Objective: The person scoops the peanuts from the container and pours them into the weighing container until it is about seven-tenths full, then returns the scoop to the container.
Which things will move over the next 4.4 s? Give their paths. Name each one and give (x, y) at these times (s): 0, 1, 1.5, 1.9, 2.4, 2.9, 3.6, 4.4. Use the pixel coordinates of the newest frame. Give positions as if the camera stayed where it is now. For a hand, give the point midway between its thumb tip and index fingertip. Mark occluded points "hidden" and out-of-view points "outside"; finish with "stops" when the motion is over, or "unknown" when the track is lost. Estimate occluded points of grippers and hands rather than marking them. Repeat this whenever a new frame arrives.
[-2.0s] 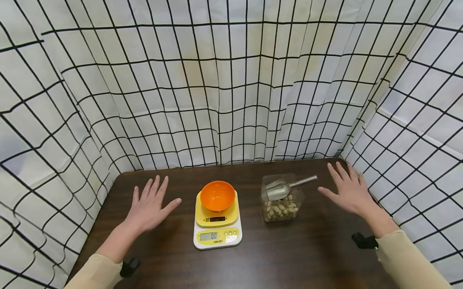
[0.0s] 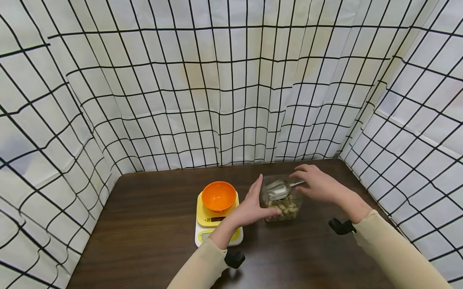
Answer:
metal scoop: (282, 189) (290, 180) (288, 186) (285, 187) (286, 189) (287, 191) (289, 186) (295, 180)
right hand: (284, 183) (289, 172) (284, 176) (281, 180) (282, 182) (285, 185) (289, 180) (296, 173)

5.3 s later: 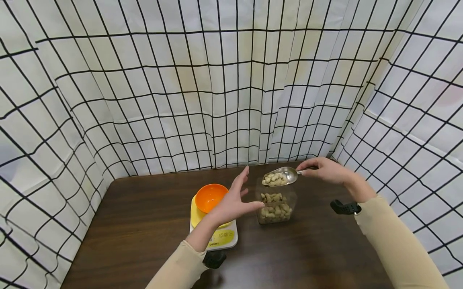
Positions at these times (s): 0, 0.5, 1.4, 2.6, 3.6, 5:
metal scoop: (286, 176) (274, 175) (242, 181) (238, 181) (283, 172) (279, 187)
left hand: (246, 183) (206, 187) (199, 198) (200, 198) (231, 188) (257, 188)
right hand: (289, 171) (279, 171) (247, 176) (242, 175) (287, 165) (275, 178)

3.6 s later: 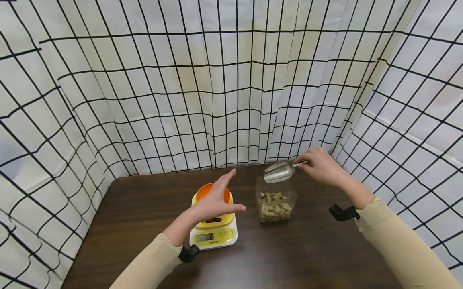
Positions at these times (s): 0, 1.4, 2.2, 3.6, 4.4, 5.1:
metal scoop: (282, 171) (278, 186) (277, 192) (280, 183) (284, 184) (284, 183)
left hand: (231, 187) (257, 187) stops
right hand: (286, 164) (274, 177) (275, 183) (283, 177) (286, 179) (287, 179)

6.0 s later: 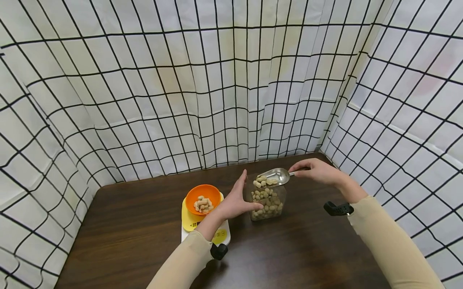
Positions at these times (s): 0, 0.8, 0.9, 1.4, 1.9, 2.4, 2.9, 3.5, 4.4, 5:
metal scoop: (278, 176) (260, 171) (257, 171) (237, 178) (223, 183) (224, 181) (244, 171) (273, 176) (272, 186) (271, 191)
left hand: (245, 186) (200, 181) (194, 184) (186, 199) (187, 202) (187, 201) (192, 193) (238, 190) (246, 187) unknown
right hand: (282, 172) (267, 168) (263, 169) (241, 176) (226, 179) (226, 176) (248, 166) (275, 169) (267, 177) (268, 184)

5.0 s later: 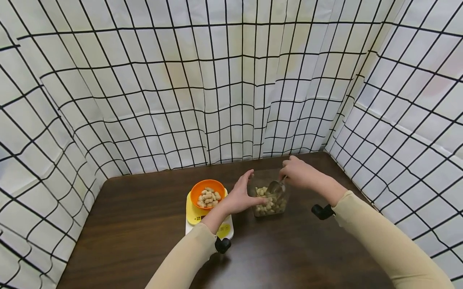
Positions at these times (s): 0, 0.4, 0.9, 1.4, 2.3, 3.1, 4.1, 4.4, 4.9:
metal scoop: (276, 188) (274, 188) (274, 186) (275, 181) (277, 178) (277, 178) (278, 171) (275, 172) (262, 173)
right hand: (272, 181) (269, 183) (272, 179) (275, 174) (279, 171) (279, 173) (282, 170) (279, 170) (266, 170)

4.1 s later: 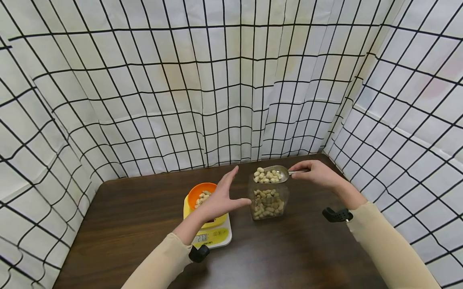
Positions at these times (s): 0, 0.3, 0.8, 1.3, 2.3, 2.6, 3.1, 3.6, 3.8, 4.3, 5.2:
metal scoop: (276, 174) (273, 175) (260, 175) (244, 179) (225, 182) (228, 180) (240, 173) (269, 168) (275, 172) (277, 178) (270, 190)
left hand: (235, 182) (212, 182) (190, 191) (188, 199) (190, 199) (190, 199) (190, 195) (210, 183) (225, 184) (245, 188) (249, 186)
right hand: (281, 172) (278, 173) (265, 173) (249, 175) (230, 175) (232, 173) (245, 167) (274, 162) (279, 165) (278, 170) (268, 183)

